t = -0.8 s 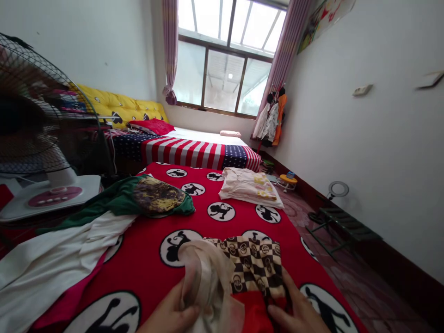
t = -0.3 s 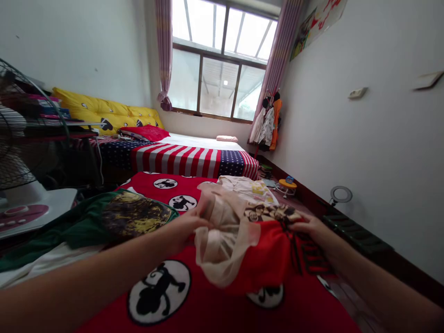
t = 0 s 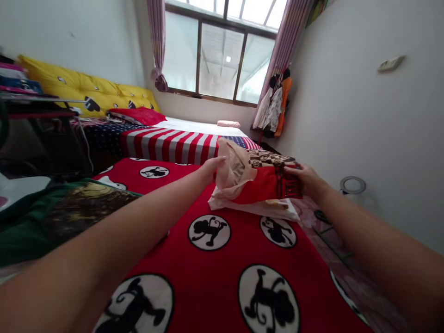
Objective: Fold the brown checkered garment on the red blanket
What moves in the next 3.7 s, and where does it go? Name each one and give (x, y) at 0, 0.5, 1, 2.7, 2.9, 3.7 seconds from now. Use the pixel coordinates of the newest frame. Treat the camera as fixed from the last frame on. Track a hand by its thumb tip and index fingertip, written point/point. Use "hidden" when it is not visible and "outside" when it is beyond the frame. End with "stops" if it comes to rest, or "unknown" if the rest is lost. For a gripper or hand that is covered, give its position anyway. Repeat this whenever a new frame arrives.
brown checkered garment with red and beige parts: (255, 176) (251, 188) stops
green shirt with gold print: (73, 215) (73, 215) (73, 215) outside outside outside
left hand: (230, 164)/(229, 165) (211, 186)/(207, 178) outside/(170, 306) (122, 287)/(149, 267) (61, 315)/(96, 297) outside/(85, 322)

